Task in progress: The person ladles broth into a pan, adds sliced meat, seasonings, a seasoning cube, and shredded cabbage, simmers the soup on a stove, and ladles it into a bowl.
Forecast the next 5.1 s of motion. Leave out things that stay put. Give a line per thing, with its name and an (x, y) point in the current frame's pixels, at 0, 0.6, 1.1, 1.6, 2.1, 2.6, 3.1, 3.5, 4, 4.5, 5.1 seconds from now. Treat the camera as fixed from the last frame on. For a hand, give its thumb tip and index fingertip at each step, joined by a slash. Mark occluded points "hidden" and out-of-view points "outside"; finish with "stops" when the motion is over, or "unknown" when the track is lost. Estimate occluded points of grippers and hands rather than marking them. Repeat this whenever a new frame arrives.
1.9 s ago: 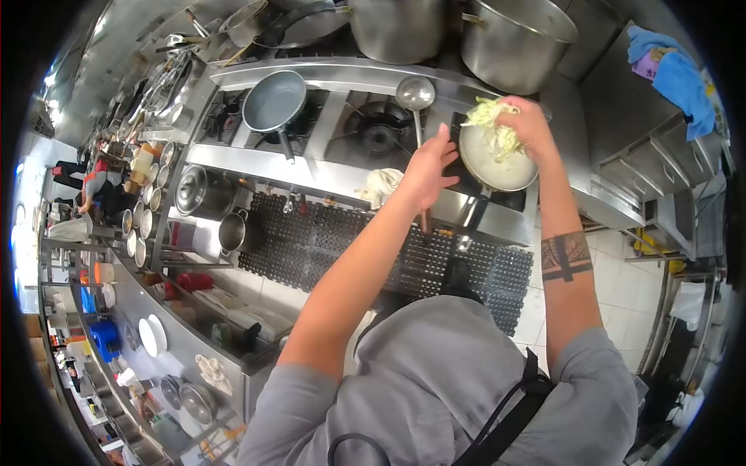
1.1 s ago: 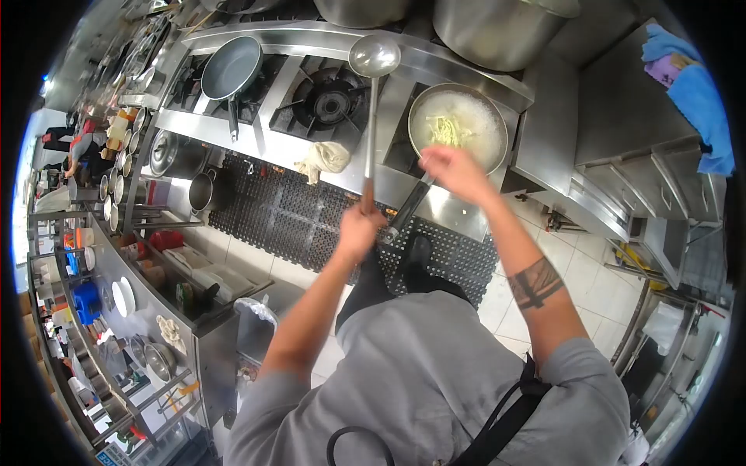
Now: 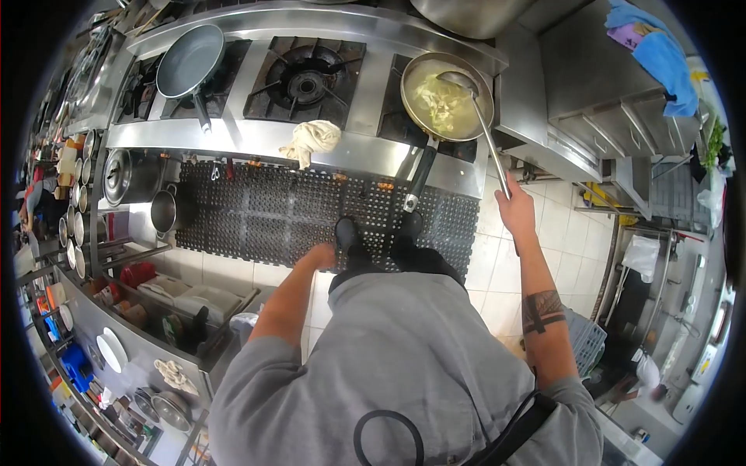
long steel ladle with wooden handle: (479, 116) (472, 126) (504, 112) (480, 124) (479, 141) (475, 115) (496, 96) (501, 108) (502, 120) stops
left hand: (328, 267)/(329, 264) (342, 235)/(338, 235) (350, 230)/(347, 229) (342, 229)/(337, 228) (350, 231)/(347, 232) (356, 223)/(351, 224) (354, 232)/(348, 230) (337, 187)/(325, 184) (343, 178)/(335, 174) (345, 176)/(338, 172) (355, 147)/(341, 100)
right hand: (498, 194)/(508, 172) (492, 179)/(482, 174) (526, 198)/(524, 181) (476, 199)/(481, 209) (512, 216)/(519, 222) (514, 181)/(519, 186) (518, 166)/(521, 173) (510, 184)/(515, 196) (508, 198)/(511, 210) (508, 201)/(512, 215) (505, 199)/(507, 209)

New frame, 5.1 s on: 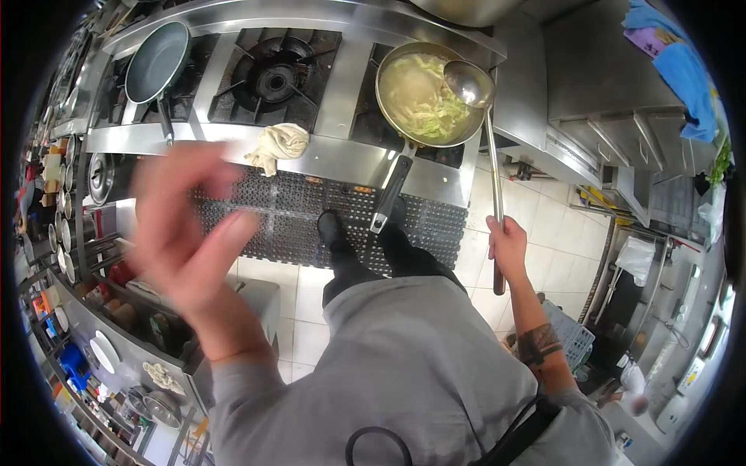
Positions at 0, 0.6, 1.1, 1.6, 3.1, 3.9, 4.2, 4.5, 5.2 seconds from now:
long steel ladle with wooden handle: (488, 128) (467, 129) (488, 97) hidden hidden (590, 206) (546, 150) (499, 127) (472, 116)
right hand: (490, 219)/(491, 230) (476, 201)/(480, 210) (517, 220)/(517, 217) unknown

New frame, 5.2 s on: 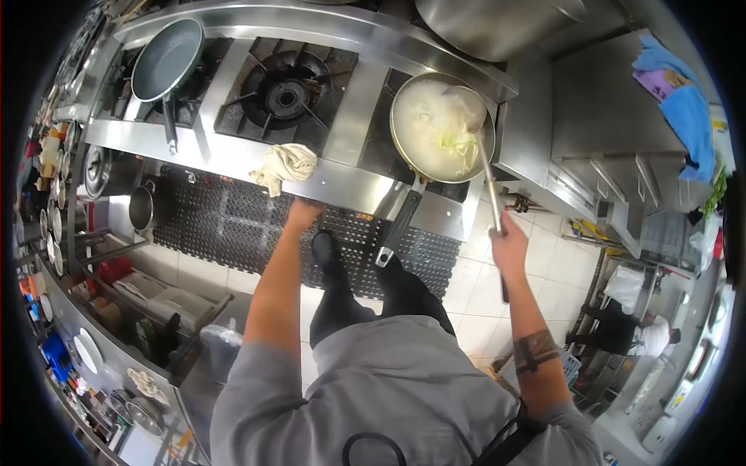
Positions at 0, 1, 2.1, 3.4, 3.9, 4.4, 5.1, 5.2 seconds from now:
long steel ladle with wooden handle: (483, 154) (490, 121) (219, 189) (64, 374) hidden (63, 344) (73, 371) (74, 369)
metal frying pan with black handle: (441, 130) (460, 124) (178, 235) (88, 382) (94, 395) (95, 388) stops
left hand: (323, 209)/(313, 199) (425, 210)/(416, 220) (229, 334)/(228, 331) (106, 373)/(112, 377) (98, 372)/(101, 376) (84, 353)/(86, 354) (84, 345)/(87, 345) (84, 346)/(87, 345)
right hand: (498, 229)/(502, 210) (527, 207)/(530, 189) (326, 245)/(307, 212) unknown

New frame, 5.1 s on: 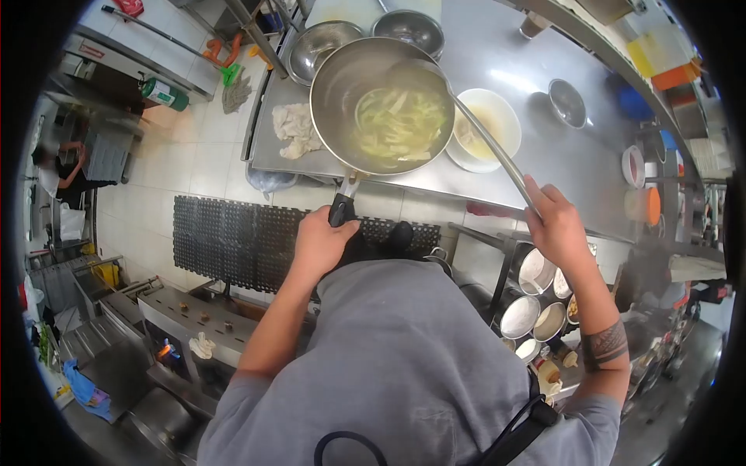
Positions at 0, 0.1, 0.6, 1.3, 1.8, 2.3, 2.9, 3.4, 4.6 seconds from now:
long steel ladle with wooden handle: (472, 122) (470, 127) (444, 168) (535, 143) (544, 173) (534, 158) (493, 106) (456, 157) (539, 166)
metal frying pan with black handle: (381, 107) (380, 106) (378, 97) (408, 75) (405, 65) (401, 66) (396, 71) (397, 71) (401, 58)
left hand: (354, 223)/(340, 228) (355, 221)/(343, 225) (357, 214)/(344, 219) (381, 189)/(367, 194) (373, 175)/(360, 181) (367, 178)/(356, 182) (363, 185)/(347, 190) (373, 180)/(358, 186) (376, 167)/(362, 176)
right hand: (534, 213)/(528, 179) (533, 218)/(527, 184) (513, 249)/(496, 227) (602, 254)/(583, 220) (586, 244)/(572, 231) (544, 259)/(553, 226) (541, 197)/(538, 163) (514, 233)/(500, 204) (571, 241)/(566, 232)

